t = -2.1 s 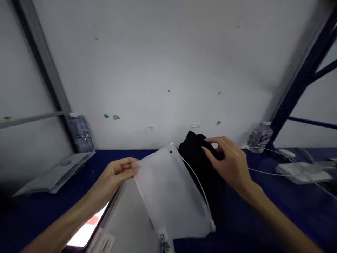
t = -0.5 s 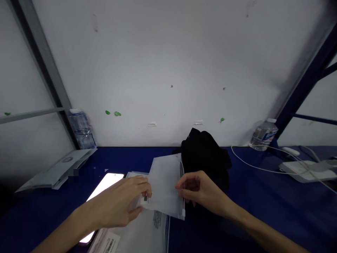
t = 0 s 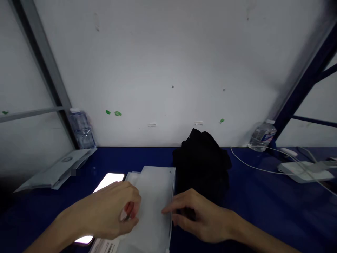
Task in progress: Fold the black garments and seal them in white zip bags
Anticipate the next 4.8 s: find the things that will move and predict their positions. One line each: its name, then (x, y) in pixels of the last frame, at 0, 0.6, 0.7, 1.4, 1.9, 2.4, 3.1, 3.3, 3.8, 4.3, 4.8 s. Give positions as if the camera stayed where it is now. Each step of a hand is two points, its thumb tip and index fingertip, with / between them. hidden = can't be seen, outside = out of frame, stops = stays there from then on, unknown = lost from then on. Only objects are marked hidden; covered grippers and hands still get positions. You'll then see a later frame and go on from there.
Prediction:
translucent white zip bag: (154, 205) (150, 210) (151, 212) (142, 217) (147, 209) (148, 211) (144, 215) (144, 215) (147, 216) (143, 214) (143, 210)
right hand: (174, 217)/(162, 216) (174, 209)/(163, 204) (173, 204)/(164, 202) (177, 220)/(157, 219) (176, 204)/(163, 201) (175, 200)/(165, 197) (178, 205)/(162, 202) (179, 204)/(162, 203) (175, 205)/(161, 201) (179, 194)/(165, 188) (211, 144)/(209, 143)

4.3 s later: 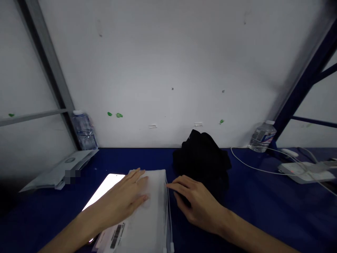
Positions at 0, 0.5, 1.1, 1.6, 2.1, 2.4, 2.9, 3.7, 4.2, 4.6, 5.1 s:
black garment with white logo: (204, 184) (204, 184) (204, 184) (204, 184) (204, 184) (204, 184) (204, 184) (204, 184) (200, 187) (203, 170) (214, 193)
crumpled black garment: (202, 153) (199, 153) (200, 161) (203, 151) (192, 156) (197, 154) (197, 158) (192, 145) (174, 154) stops
left hand: (146, 197)/(149, 180) (135, 187)/(148, 189) (141, 182)/(147, 184) (144, 184)/(148, 187) (145, 184)/(147, 189) (144, 183)/(147, 188) (144, 184)/(147, 189) (144, 182)/(145, 188) (147, 190)/(150, 191) (149, 216)/(156, 188) (149, 212)/(157, 187)
right hand: (178, 193)/(165, 187) (210, 145)/(208, 144) (208, 156)/(214, 147) (224, 134)/(216, 126) (194, 154)/(197, 148) (219, 138)/(211, 132) (193, 168)/(193, 152) (203, 132)/(196, 121) (194, 162)/(196, 161) (223, 128)/(221, 129) (206, 177)/(209, 174)

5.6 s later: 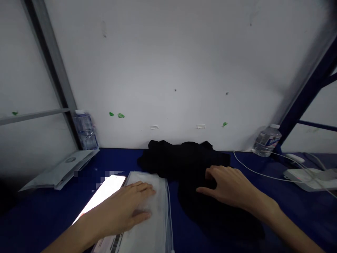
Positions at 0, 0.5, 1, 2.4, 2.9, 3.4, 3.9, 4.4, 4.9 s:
black garment with white logo: (217, 202) (215, 194) (215, 174) (177, 206) (179, 214) (187, 207) (184, 198) (183, 198) (184, 195)
left hand: (149, 214)/(158, 192) (149, 213)/(159, 193) (147, 176)/(147, 177) (145, 172)/(140, 172) (145, 198)/(142, 186) (145, 189)/(148, 174) (144, 175)/(139, 178) (146, 188)/(148, 172) (148, 185)/(149, 176)
right hand: (205, 183)/(208, 180) (222, 160)/(223, 158) (243, 150)/(242, 153) (211, 172)/(206, 168) (215, 184)/(211, 183) (231, 157)/(230, 155) (215, 163)/(212, 163) (205, 169)/(206, 161) (221, 152)/(222, 157)

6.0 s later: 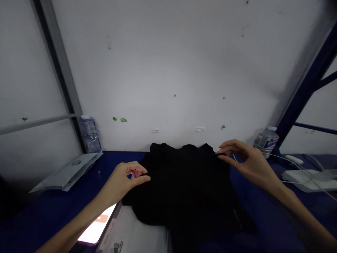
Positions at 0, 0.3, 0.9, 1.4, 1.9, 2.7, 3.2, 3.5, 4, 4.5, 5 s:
black garment with white logo: (183, 193) (187, 190) (198, 176) (185, 184) (183, 192) (187, 194) (184, 181) (185, 174) (177, 203) (177, 204) (179, 193)
left hand: (151, 175)/(146, 177) (150, 164)/(144, 167) (161, 134)/(155, 134) (145, 127)/(141, 127) (148, 180)/(149, 180) (149, 200)/(152, 200) (145, 177)/(151, 173) (144, 170)/(148, 170) (142, 181)/(145, 180) (133, 185)/(137, 185) (139, 176)/(139, 178)
right hand: (219, 156)/(219, 149) (232, 146)/(227, 143) (268, 124)/(262, 122) (233, 133)/(226, 134) (219, 165)/(216, 169) (219, 183)/(215, 182) (219, 175)/(216, 172) (231, 160)/(226, 161) (207, 188)/(203, 183) (205, 183)/(212, 178) (209, 175)/(213, 171)

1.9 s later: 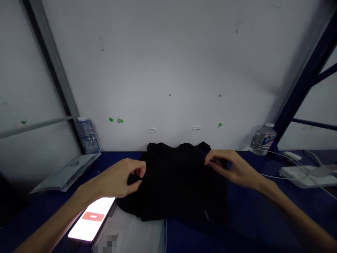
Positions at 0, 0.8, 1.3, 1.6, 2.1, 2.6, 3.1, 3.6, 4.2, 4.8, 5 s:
black garment with white logo: (173, 191) (178, 193) (175, 181) (175, 174) (168, 202) (169, 202) (171, 192) (169, 194) (166, 190) (165, 187) (161, 187)
left hand: (140, 180)/(141, 180) (142, 199)/(144, 199) (137, 177)/(143, 173) (135, 170)/(139, 170) (135, 181)/(138, 180) (127, 184)/(131, 184) (133, 176)/(133, 178) unknown
right hand: (209, 164)/(207, 168) (210, 182)/(206, 181) (210, 174)/(208, 171) (221, 159)/(216, 160) (198, 187)/(195, 182) (197, 181)/(203, 177) (202, 174)/(206, 170) (174, 185)/(176, 185) (180, 176)/(180, 176) (175, 196)/(170, 193) (170, 206)/(163, 195)

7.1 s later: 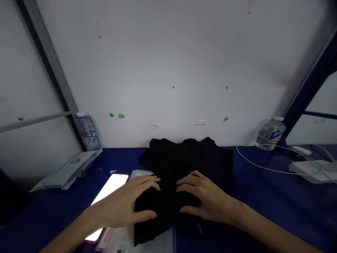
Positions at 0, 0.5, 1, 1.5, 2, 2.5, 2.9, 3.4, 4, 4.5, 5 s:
black garment with white logo: (174, 205) (174, 202) (175, 201) (175, 199) (170, 205) (171, 205) (169, 207) stops
left hand: (153, 216)/(160, 191) (149, 188)/(150, 179) (150, 197)/(151, 175) (156, 195)/(153, 175) (156, 190)/(162, 178) (156, 186)/(161, 192) (161, 197)/(152, 201) (156, 200)/(150, 194) (157, 192)/(150, 196) (161, 215)/(156, 200) (160, 241)/(166, 186)
right hand: (182, 213)/(176, 194) (195, 180)/(194, 171) (193, 170)/(193, 164) (198, 172)/(189, 164) (179, 203)/(177, 176) (178, 219)/(173, 172) (184, 230)/(172, 179) (179, 238)/(169, 176) (173, 237)/(168, 179) (175, 226)/(167, 184) (178, 234)/(168, 181)

